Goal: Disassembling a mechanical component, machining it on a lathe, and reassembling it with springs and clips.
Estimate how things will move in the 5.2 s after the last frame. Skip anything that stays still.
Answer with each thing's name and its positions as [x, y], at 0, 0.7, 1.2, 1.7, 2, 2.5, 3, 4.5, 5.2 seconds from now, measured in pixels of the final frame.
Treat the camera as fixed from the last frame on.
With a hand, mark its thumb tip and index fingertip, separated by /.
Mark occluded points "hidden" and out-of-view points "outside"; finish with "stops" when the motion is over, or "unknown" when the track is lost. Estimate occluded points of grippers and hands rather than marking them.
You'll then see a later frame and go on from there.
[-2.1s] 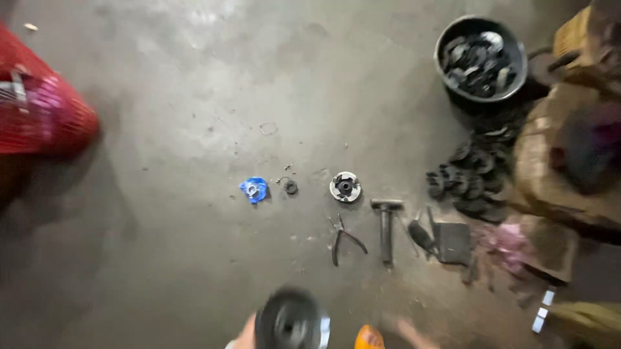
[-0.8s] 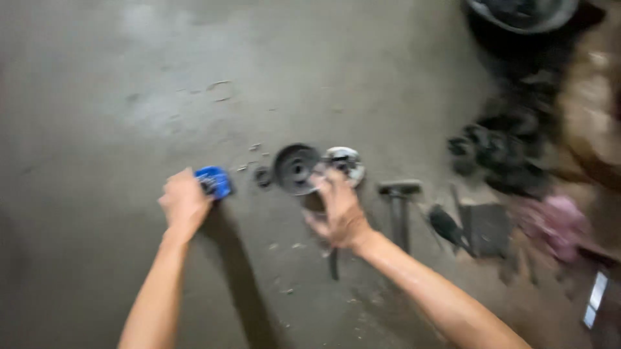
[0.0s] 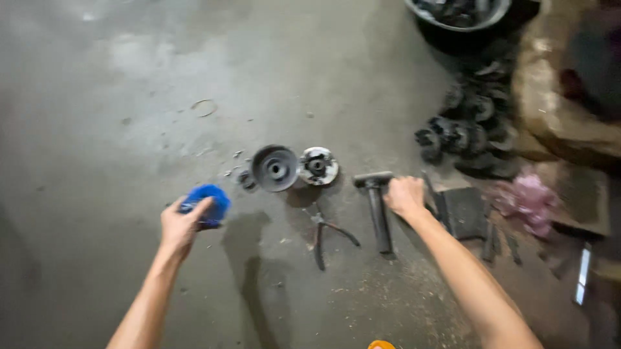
dark metal clutch drum: [275, 169] [275, 169] [275, 169] [275, 169] [275, 169] [275, 169] [275, 169] [279, 135] [286, 178]
small blue plastic bag: [206, 207] [238, 223] [232, 219] [211, 228] [208, 230] [217, 222] [231, 224] [216, 241] [216, 228]
thin hooked metal rod: [371, 214] [308, 217] [287, 209] [261, 221] [241, 229] [272, 212] [284, 207] [279, 254] [279, 254]
left hand: [217, 201]/[205, 198] [241, 225]/[236, 223] [239, 224]/[234, 225] [216, 229]/[210, 230] [211, 230]/[204, 227] [222, 214]/[218, 221] [231, 221]/[230, 224] [221, 234]/[219, 237] [217, 222]/[213, 222]
right hand: [387, 198]/[397, 193] [264, 220]/[270, 217] [248, 217]/[255, 218] [229, 219]/[232, 224] [247, 229]/[249, 230] [282, 215]/[281, 209] [244, 217]/[249, 215] [274, 131]/[289, 142] [292, 193]/[296, 182]

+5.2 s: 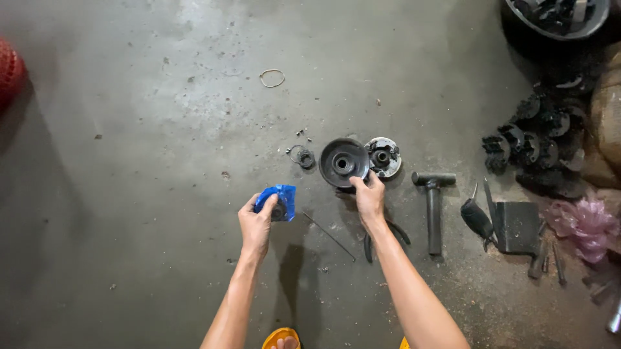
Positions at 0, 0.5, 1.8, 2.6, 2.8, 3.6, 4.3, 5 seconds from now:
small blue plastic bag: [277, 203] [281, 198] [254, 202] [264, 189] [256, 187] [179, 178] stops
notched steel bearing ring: hidden hidden hidden [269, 202] [270, 201] [271, 200] [282, 198] [352, 156]
left hand: [278, 196]/[273, 196] [282, 188]/[279, 192] [247, 196]/[241, 193] [251, 188]/[254, 182] [242, 182]/[244, 182] [168, 188]/[197, 205] [277, 200]/[278, 200] [322, 194]/[325, 188]
right hand: [351, 178]/[356, 169] [283, 190]/[289, 182] [278, 215]/[285, 207] [287, 212]/[285, 207] [292, 205]/[289, 200] [273, 214]/[279, 190] [280, 215]/[282, 186] [349, 164]/[355, 148]

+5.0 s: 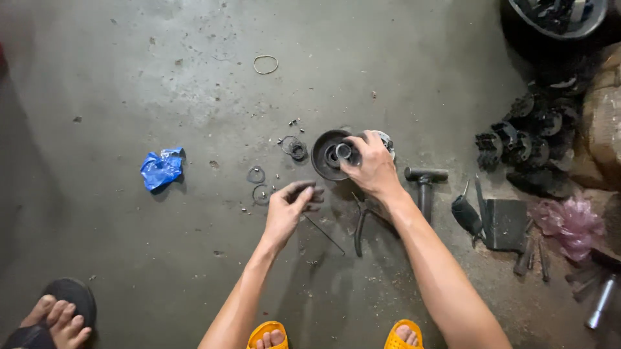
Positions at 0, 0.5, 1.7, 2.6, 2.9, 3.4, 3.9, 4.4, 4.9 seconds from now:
thin hooked metal rod: [323, 233] [323, 233] [323, 233] [323, 233] [323, 233] [323, 233] [327, 228] [410, 163] [409, 165]
left hand: [312, 189]/[315, 183] [270, 208]/[274, 206] [277, 185]/[273, 179] [314, 196]/[316, 193] [280, 195]/[277, 193] [279, 189]/[279, 184] [293, 236]/[307, 221] [353, 184]/[358, 179] [339, 166]/[334, 163]
right hand: [341, 159]/[347, 143] [339, 164]/[339, 149] [330, 219]/[326, 221] [321, 194]/[320, 187] [355, 180]/[351, 174] [355, 214]/[360, 211] [322, 236]/[331, 230] [363, 170]/[356, 170] [378, 165]/[373, 161]

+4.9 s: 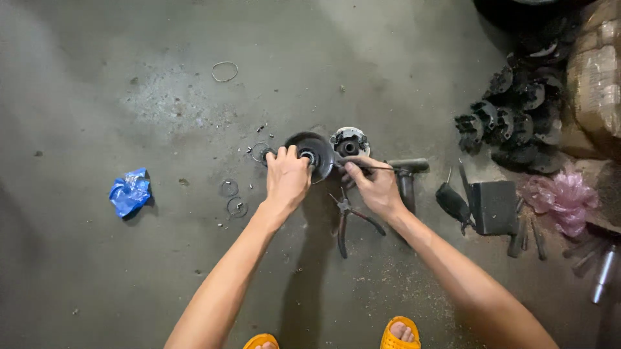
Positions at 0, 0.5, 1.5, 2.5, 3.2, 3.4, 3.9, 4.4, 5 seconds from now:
thin hooked metal rod: [370, 167] [373, 172] hidden [159, 223] hidden hidden hidden [282, 156] [273, 156]
notched steel bearing ring: [307, 157] [306, 157] [240, 186] [245, 194] [216, 208] [213, 218] [302, 174] [307, 158] [306, 159]
left hand: [310, 169]/[305, 167] [310, 167]/[305, 165] [254, 189]/[235, 176] [259, 199]/[244, 187] [212, 209]/[210, 201] [208, 220]/[204, 213] [300, 173]/[294, 165] [251, 201]/[253, 195] [254, 212]/[253, 208]
right hand: [346, 166]/[340, 162] [347, 161]/[341, 160] [252, 182]/[257, 180] [258, 193]/[252, 185] [268, 202]/[266, 198] [262, 203]/[259, 201] [299, 185]/[296, 164] [309, 169]/[310, 148] [306, 170]/[307, 145]

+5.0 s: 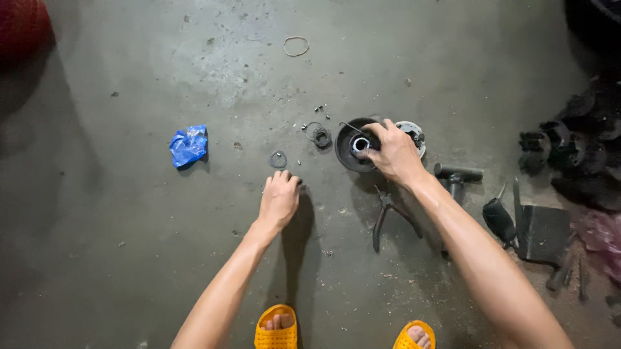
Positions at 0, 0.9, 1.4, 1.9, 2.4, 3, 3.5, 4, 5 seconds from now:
thin hooked metal rod: [356, 129] [383, 127] [353, 132] [348, 134] [376, 106] [363, 125] [369, 129] [358, 139] [349, 140]
left hand: [297, 188]/[297, 184] [356, 158]/[345, 144] [280, 174]/[280, 170] [272, 156]/[276, 154] [315, 153]/[311, 149] [357, 152]/[349, 139] [343, 141]/[328, 140] [360, 175]/[346, 171] [282, 175]/[284, 170]
right hand: [359, 156]/[365, 132] [364, 161]/[364, 157] [366, 140]/[369, 138] [367, 135]/[373, 139] [375, 126]/[376, 124] [368, 152]/[367, 145] [378, 142]/[380, 134] [371, 149]/[369, 141] [365, 149]/[370, 142]

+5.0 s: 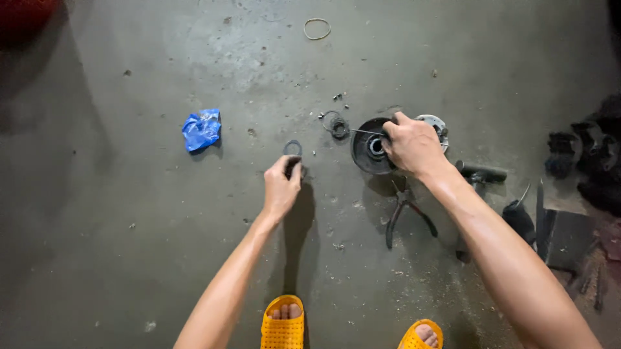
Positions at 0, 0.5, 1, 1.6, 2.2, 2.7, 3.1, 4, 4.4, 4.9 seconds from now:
thin hooked metal rod: [370, 133] [381, 110] [379, 126] [440, 114] [436, 122] [415, 122] [397, 121] [373, 140] [376, 130] [385, 119]
left hand: [299, 165]/[300, 160] [303, 169]/[299, 167] [368, 150]/[360, 135] [371, 156]/[373, 150] [372, 153]/[374, 151] [365, 139]/[370, 133] [383, 140]/[376, 132] [350, 147]/[349, 148] [321, 146]/[322, 146] [312, 156]/[307, 154]
right hand: [386, 143]/[391, 135] [385, 122]/[387, 119] [376, 147]/[376, 141] [419, 113]/[412, 119] [427, 120]/[416, 126] [411, 114]/[403, 107] [391, 143]/[394, 138] [388, 142]/[395, 144] [391, 137]/[395, 136] [395, 131]/[396, 124]

